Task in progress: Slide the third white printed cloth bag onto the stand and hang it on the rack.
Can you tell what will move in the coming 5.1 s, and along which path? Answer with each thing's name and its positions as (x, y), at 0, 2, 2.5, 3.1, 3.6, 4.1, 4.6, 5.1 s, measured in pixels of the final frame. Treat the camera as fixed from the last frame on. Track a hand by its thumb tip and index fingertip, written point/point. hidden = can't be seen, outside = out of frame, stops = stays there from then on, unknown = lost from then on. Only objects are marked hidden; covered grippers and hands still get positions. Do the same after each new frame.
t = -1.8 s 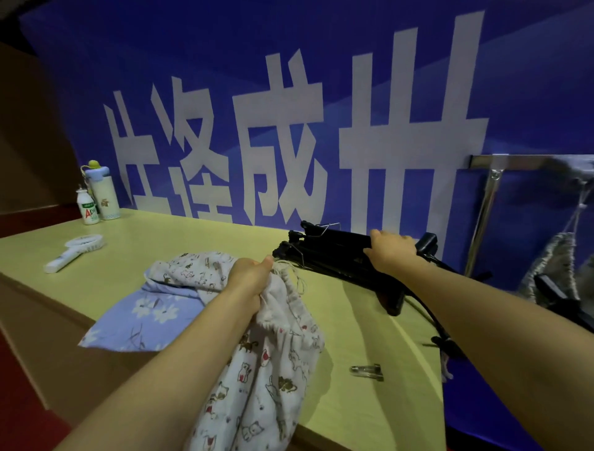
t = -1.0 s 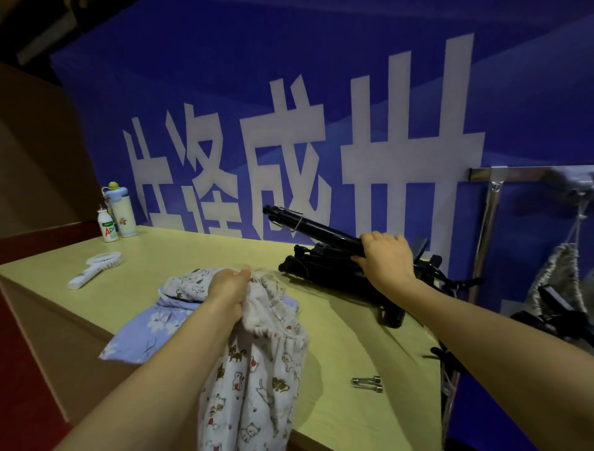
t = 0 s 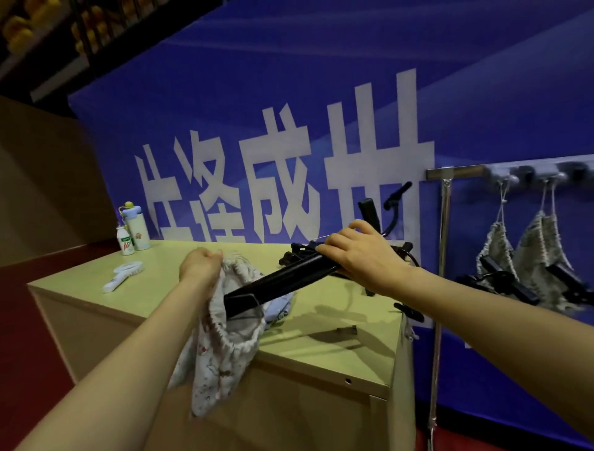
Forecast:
white animal-print drawstring bag: (226, 339) (275, 352) (275, 364) (357, 411) (373, 409) (536, 414) outside outside
black hand pump: (292, 276) (245, 287) (250, 293) (313, 312) (350, 332) (508, 321) outside outside
right hand: (330, 263)/(320, 246) (276, 261)/(259, 252) (269, 236)/(266, 243) (330, 195)/(304, 199) (403, 188)/(387, 186) (585, 209)/(590, 176) outside outside

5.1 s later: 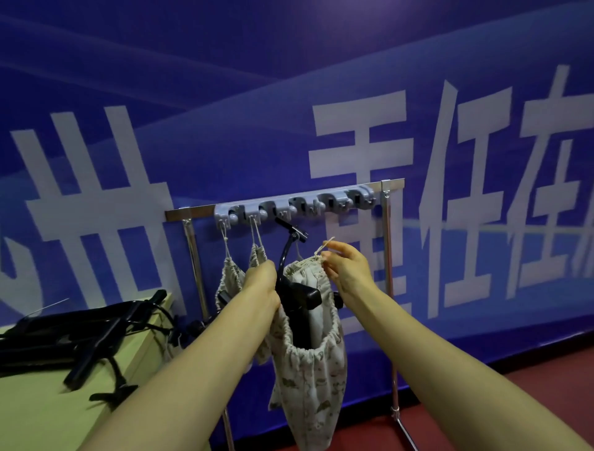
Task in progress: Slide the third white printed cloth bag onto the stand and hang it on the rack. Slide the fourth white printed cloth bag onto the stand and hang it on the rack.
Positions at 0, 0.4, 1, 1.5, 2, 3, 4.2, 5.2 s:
white animal-print drawstring bag: (311, 367) (316, 346) (312, 345) (323, 323) (300, 297) (283, 304) (144, 387) (144, 387)
black hand pump: (299, 321) (305, 305) (303, 308) (310, 295) (284, 277) (280, 285) (149, 349) (149, 349)
left hand: (270, 265)/(271, 267) (277, 260)/(280, 264) (277, 261)/(279, 265) (286, 260)/(285, 263) (266, 253)/(271, 257) (266, 260)/(278, 264) outside outside
right hand: (323, 256)/(322, 246) (330, 247)/(326, 237) (334, 244)/(327, 240) (321, 223)/(313, 230) (280, 212)/(282, 213) (291, 208)/(293, 218) outside outside

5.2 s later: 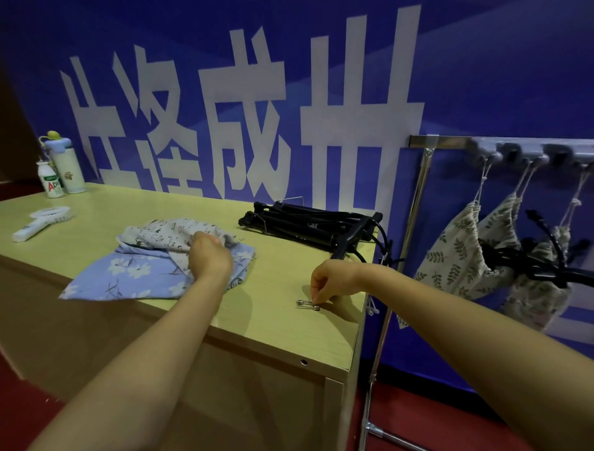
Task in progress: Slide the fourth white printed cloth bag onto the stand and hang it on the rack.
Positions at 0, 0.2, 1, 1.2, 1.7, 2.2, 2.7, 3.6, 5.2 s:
white animal-print drawstring bag: (175, 237) (177, 236) (184, 243) (157, 237) (122, 258) (156, 257) (227, 265) (227, 281) (173, 279)
black hand pump: (302, 233) (302, 233) (302, 233) (302, 233) (302, 233) (302, 233) (302, 233) (295, 230) (251, 192)
left hand: (211, 240)/(209, 245) (214, 231)/(213, 234) (134, 185)/(133, 189) (94, 175)/(97, 177) (45, 142)/(56, 146) (96, 164)/(102, 164) (183, 191)/(183, 196) (193, 223)/(199, 225) (111, 176)/(113, 178)
right hand: (312, 299)/(312, 296) (312, 296)/(312, 293) (201, 227)/(202, 236) (178, 229)/(181, 233) (177, 252)/(168, 245) (195, 253)/(198, 259) (292, 224)/(298, 227) (297, 239)/(304, 231) (292, 198)/(277, 171)

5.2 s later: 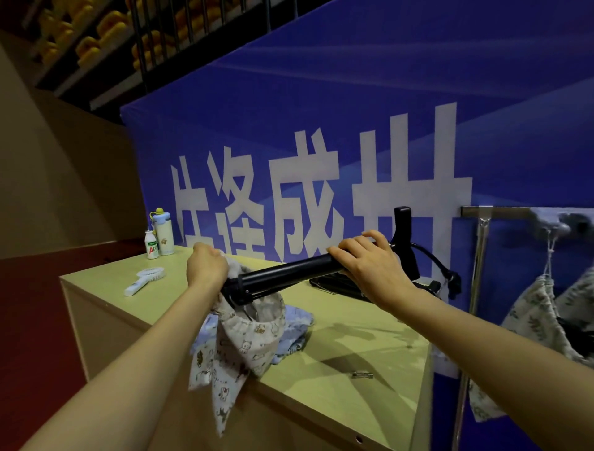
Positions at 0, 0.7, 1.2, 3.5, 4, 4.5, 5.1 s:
white animal-print drawstring bag: (243, 339) (277, 336) (272, 340) (249, 371) outside outside outside
black hand pump: (311, 268) (290, 268) (268, 264) (251, 304) (305, 411) (534, 448) outside
left hand: (209, 254)/(208, 254) (265, 245)/(267, 251) (234, 251)/(232, 253) unknown
right hand: (345, 271)/(332, 249) (298, 262)/(286, 255) (276, 257)/(253, 239) (253, 230)/(239, 236) (336, 221)/(330, 243) (544, 236)/(541, 263) outside

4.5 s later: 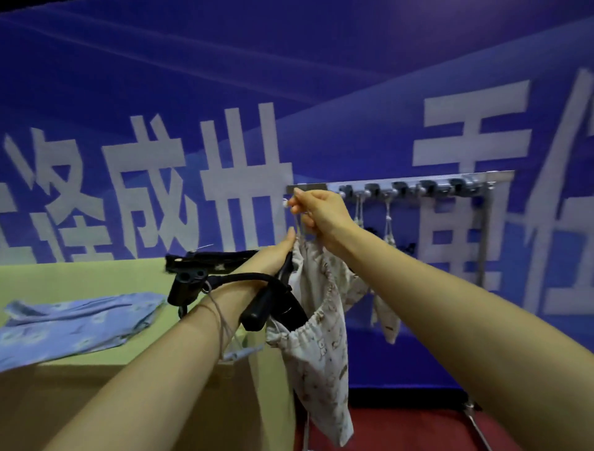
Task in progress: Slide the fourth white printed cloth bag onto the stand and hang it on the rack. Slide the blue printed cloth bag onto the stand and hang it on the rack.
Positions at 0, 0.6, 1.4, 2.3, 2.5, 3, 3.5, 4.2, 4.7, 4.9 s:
white animal-print drawstring bag: (317, 344) (404, 290) (436, 251) (417, 264) (422, 268) (422, 268) hidden hidden hidden hidden
black hand pump: (288, 312) (387, 277) (423, 236) (402, 260) (411, 265) hidden hidden hidden hidden hidden
blue floral drawstring bag: (79, 327) (79, 327) (79, 327) (79, 327) (79, 327) (79, 327) (79, 327) (68, 330) (43, 336) (81, 305)
left hand: (293, 224)/(300, 250) (394, 219)/(399, 226) (414, 194)/(418, 203) (397, 232)/(390, 237) (371, 228)/(367, 237) (233, 223)/(232, 239) (149, 300)/(135, 314) (145, 317)/(137, 321) (78, 299)/(80, 288) (41, 289)/(44, 288)
right hand: (295, 190)/(291, 205) (378, 196)/(382, 206) (419, 172)/(421, 178) (411, 190)/(415, 196) (388, 188)/(394, 199) (266, 203)/(275, 211) (202, 309)/(203, 306) (201, 314)/(202, 314) (173, 285)/(169, 291) (121, 284)/(115, 292)

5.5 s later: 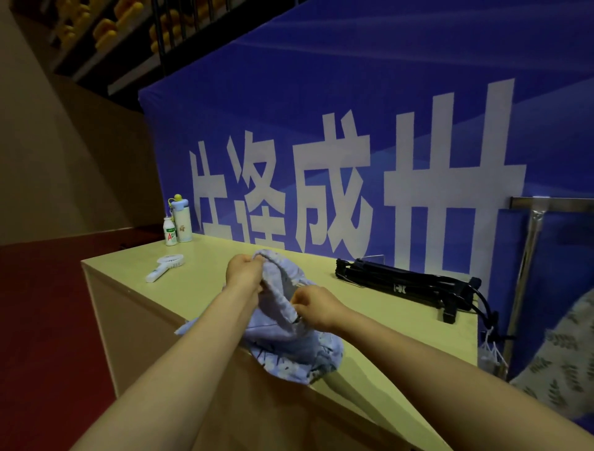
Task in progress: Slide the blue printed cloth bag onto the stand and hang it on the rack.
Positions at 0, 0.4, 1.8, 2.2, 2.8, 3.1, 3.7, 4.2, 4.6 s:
blue floral drawstring bag: (274, 302) (244, 274) (296, 356) (298, 352) (297, 356) (282, 356) (239, 370) (212, 377) (231, 349)
black hand pump: (399, 287) (399, 287) (399, 287) (393, 281) (385, 291) (386, 274) (340, 255) (327, 252) (304, 281)
left hand: (260, 258)/(262, 265) (229, 204)/(233, 222) (299, 251)/(305, 268) (306, 261)/(310, 278) (306, 266)/(307, 283) (286, 262)/(291, 280) (216, 264)/(215, 274) (190, 273)/(183, 285) (225, 250)/(222, 269)
right hand: (299, 304)/(303, 310) (265, 237)/(262, 242) (371, 279)/(379, 282) (388, 288)/(388, 274) (384, 293)/(391, 285) (381, 280)/(387, 267) (360, 264)/(357, 239) (351, 254)/(349, 227) (331, 278)/(320, 259)

